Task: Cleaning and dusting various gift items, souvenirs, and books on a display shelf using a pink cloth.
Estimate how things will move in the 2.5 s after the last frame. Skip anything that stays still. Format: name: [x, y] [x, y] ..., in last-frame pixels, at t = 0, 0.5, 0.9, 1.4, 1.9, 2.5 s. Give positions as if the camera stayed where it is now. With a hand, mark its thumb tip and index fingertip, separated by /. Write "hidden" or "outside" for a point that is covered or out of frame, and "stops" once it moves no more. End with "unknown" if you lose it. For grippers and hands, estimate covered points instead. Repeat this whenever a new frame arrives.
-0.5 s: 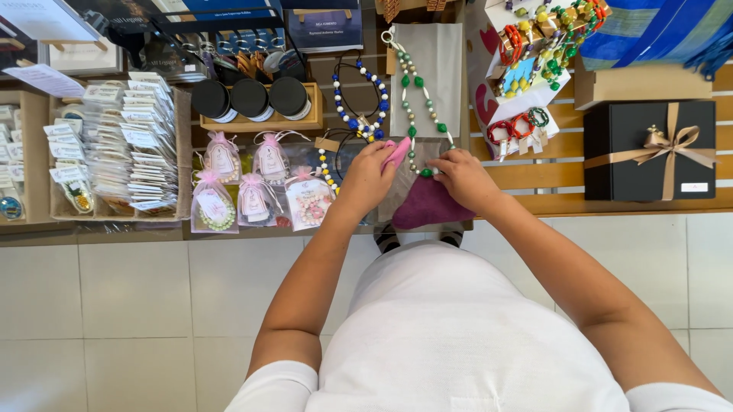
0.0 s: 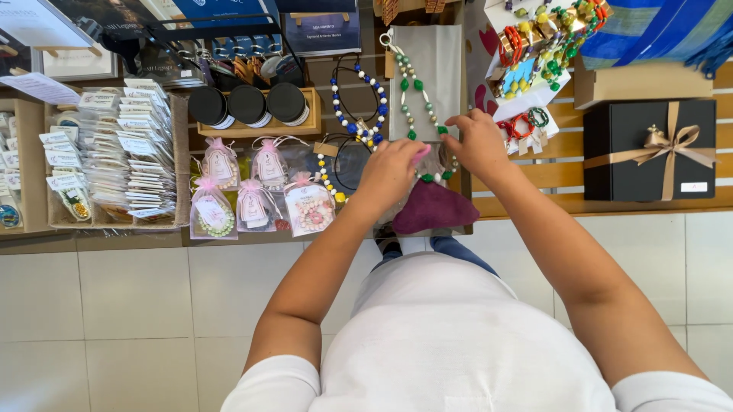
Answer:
pink cloth: [419, 153] [452, 120] [444, 36] [467, 42] [454, 91] [454, 136]
left hand: [417, 162]/[425, 147] [451, 125]/[453, 117] [448, 40]/[445, 29] [455, 59]/[465, 36] [450, 99]/[448, 78] [451, 154]/[454, 135]
right hand: [443, 138]/[448, 125] [456, 135]/[461, 125] [460, 132]/[459, 114] [457, 134]/[452, 107] [461, 132]/[455, 115] [465, 130]/[457, 111]

